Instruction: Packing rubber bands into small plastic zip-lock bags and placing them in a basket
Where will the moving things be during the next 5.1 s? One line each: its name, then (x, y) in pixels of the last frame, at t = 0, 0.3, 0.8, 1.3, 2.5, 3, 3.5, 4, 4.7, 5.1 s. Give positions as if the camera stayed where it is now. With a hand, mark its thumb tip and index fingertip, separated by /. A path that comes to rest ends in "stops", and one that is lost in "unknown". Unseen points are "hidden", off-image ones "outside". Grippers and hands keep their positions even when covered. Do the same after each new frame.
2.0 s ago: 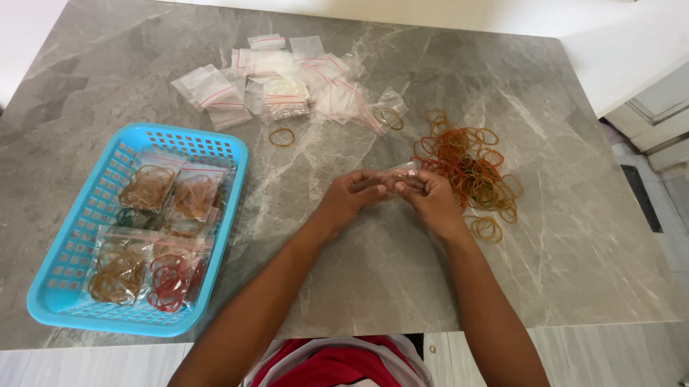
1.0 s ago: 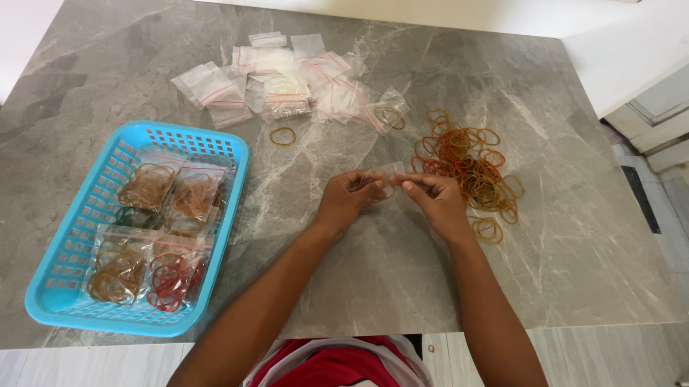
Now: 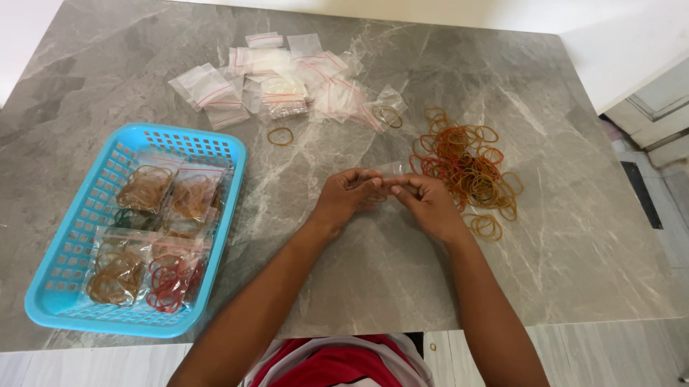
small clear zip-lock bag of rubber bands: (384, 183) (382, 183) (380, 209) (371, 196) (373, 195) (373, 198) (372, 196) (372, 197) (365, 191) (373, 199)
left hand: (382, 180)/(381, 177) (378, 170)/(385, 176) (376, 178)/(406, 198) (358, 167)/(394, 179) (362, 167)/(396, 182) (361, 169)/(396, 182) (360, 167)/(395, 182) (362, 167)/(396, 182) (351, 163)/(388, 172) (360, 167)/(400, 180)
right hand: (392, 187)/(383, 179) (395, 180)/(390, 172) (391, 189)/(410, 199) (442, 148)/(441, 142) (416, 142)/(417, 133) (425, 126)/(424, 127) (428, 113)/(427, 113) (424, 117)/(427, 117) (395, 180)/(390, 177) (396, 183)/(390, 179)

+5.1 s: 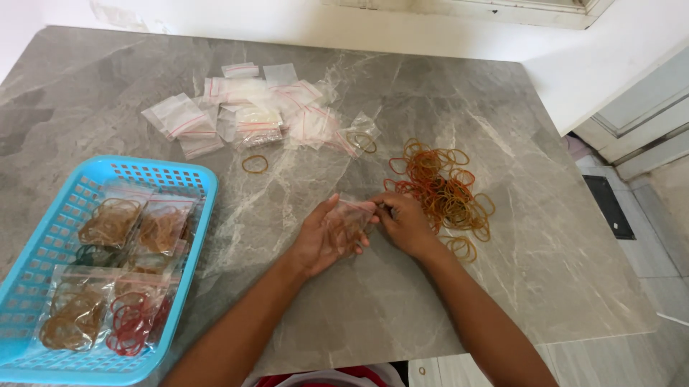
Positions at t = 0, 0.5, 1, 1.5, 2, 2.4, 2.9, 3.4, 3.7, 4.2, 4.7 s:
tan rubber band: (378, 211) (371, 216) (374, 230) (374, 235) (371, 239) (372, 239) (372, 238) (372, 237) (374, 238) (385, 218) (386, 214)
left hand: (334, 193)/(375, 205) (327, 189)/(364, 198) (338, 194)/(367, 207) (344, 199)/(374, 213) (349, 198)/(375, 214) (350, 197)/(370, 223) (350, 194)/(371, 224) (351, 192)/(372, 226) (353, 194)/(377, 226) (349, 195)/(378, 213) (353, 196)/(381, 212)
right hand: (371, 208)/(365, 204) (388, 197)/(379, 190) (375, 228)/(372, 236) (371, 239)/(369, 243) (365, 241)/(363, 241) (365, 245)/(367, 245) (363, 243)/(366, 244) (362, 242)/(367, 244) (364, 243)/(366, 245) (381, 219)/(391, 220) (382, 217)/(390, 216)

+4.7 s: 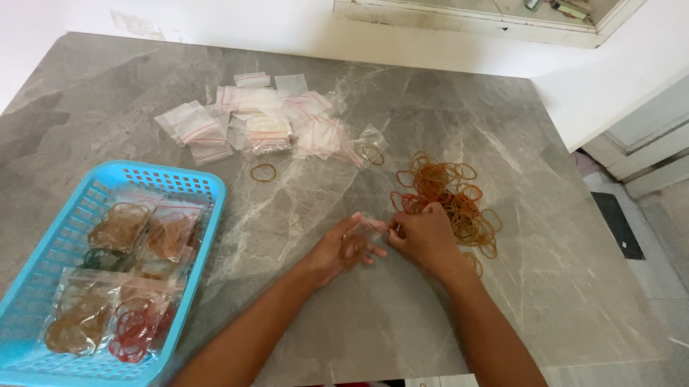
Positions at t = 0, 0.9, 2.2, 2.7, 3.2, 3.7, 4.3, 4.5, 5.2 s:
tan rubber band: (393, 228) (397, 216) (379, 232) hidden hidden hidden hidden hidden hidden
left hand: (360, 209)/(388, 226) (366, 220)/(384, 226) (377, 225)/(390, 239) (379, 231)/(386, 248) (382, 227)/(383, 252) (376, 222)/(379, 242) (371, 217)/(383, 232) (367, 213)/(380, 228) (342, 202)/(376, 220)
right hand: (388, 230)/(397, 229) (393, 214)/(393, 208) (372, 232)/(370, 231) (368, 260)/(357, 251) (367, 254)/(361, 251) (368, 260)/(360, 246) (379, 244)/(372, 229) (374, 236)/(366, 225) (437, 188)/(433, 183)

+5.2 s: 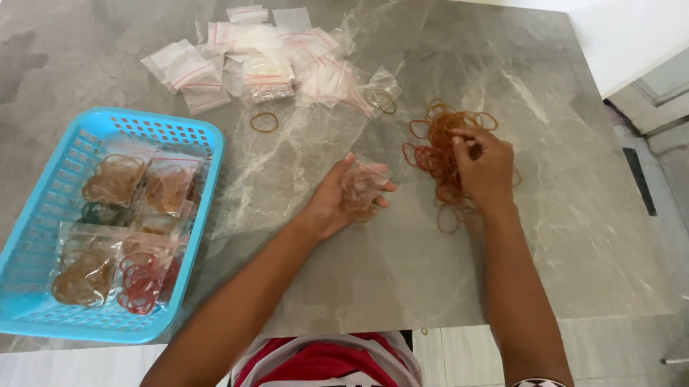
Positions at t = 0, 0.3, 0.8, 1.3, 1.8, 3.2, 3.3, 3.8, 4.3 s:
small clear zip-lock bag of rubber bands: (363, 188) (363, 192) (364, 191) (366, 191) (366, 192) (369, 194) (370, 194) (369, 191) (357, 173)
tan rubber band: hidden hidden hidden hidden hidden hidden hidden (457, 130) (399, 173)
left hand: (351, 153)/(387, 173) (354, 157)/(387, 175) (356, 157)/(388, 174) (358, 160)/(388, 175) (359, 160)/(389, 175) (365, 161)/(393, 177) (365, 160)/(393, 176) (361, 159)/(391, 176) (334, 142)/(377, 149)
right hand: (455, 138)/(451, 133) (451, 140)/(460, 137) (447, 136)/(455, 130) (440, 137)/(445, 132) (458, 130)/(462, 128) (434, 142)/(438, 138) (435, 141)/(439, 138) (461, 125)/(461, 122) (400, 169)/(397, 158)

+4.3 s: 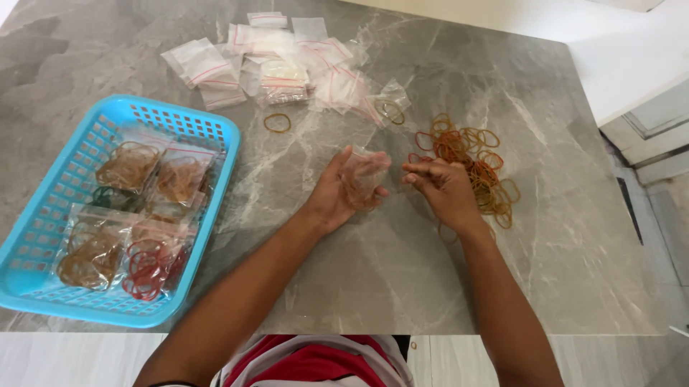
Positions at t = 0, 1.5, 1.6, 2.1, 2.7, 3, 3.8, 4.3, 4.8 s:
small clear zip-lock bag of rubber bands: (364, 178) (363, 184) (360, 181) (366, 191) (364, 184) (375, 191) (379, 200) stops
tan rubber band: (405, 181) (389, 192) (384, 196) (392, 210) (410, 173) (409, 172) hidden hidden hidden
left hand: (344, 147)/(384, 157) (348, 149)/(389, 162) (344, 149)/(384, 159) (355, 157)/(394, 169) (358, 154)/(384, 168) (378, 169)/(396, 182) (389, 191)/(393, 199) (386, 177)/(396, 183) (386, 179)/(394, 189)
right hand: (406, 177)/(403, 166) (402, 180)/(393, 167) (387, 198)/(381, 191) (393, 211)/(387, 213) (407, 174)/(408, 170) (406, 175)/(407, 166) (376, 218)/(367, 212) (383, 199)/(379, 192) (379, 215)/(371, 197)

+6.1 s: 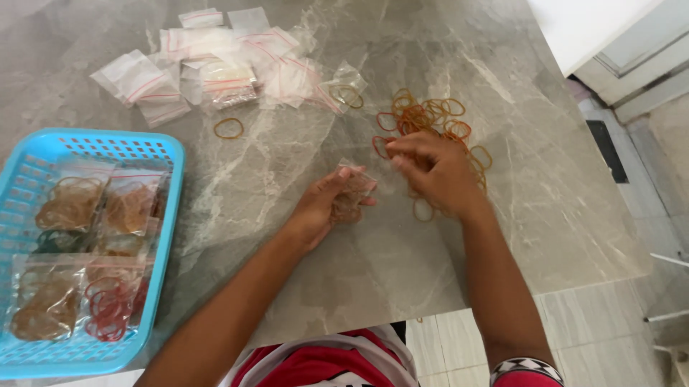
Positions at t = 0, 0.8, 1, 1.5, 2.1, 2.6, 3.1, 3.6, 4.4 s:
small clear zip-lock bag of rubber bands: (351, 192) (348, 191) (348, 190) (349, 192) (349, 192) (336, 181) (348, 189) (334, 177) (344, 194)
tan rubber band: hidden hidden hidden hidden (451, 132) (380, 173) (372, 173) (363, 183) (368, 201)
left hand: (347, 168)/(365, 172) (346, 171)/(364, 174) (345, 172)/(363, 176) (348, 171)/(364, 177) (347, 171)/(364, 177) (325, 158)/(346, 163) (339, 165)/(362, 174) (321, 153)/(344, 161) (341, 167)/(362, 180)
right hand: (393, 161)/(389, 154) (436, 157)/(438, 149) (440, 150)/(442, 143) (438, 154)/(439, 149) (452, 128)/(453, 119) (379, 160)/(378, 152) (362, 165)/(361, 156) (379, 163)/(365, 163) (363, 202)/(358, 201)

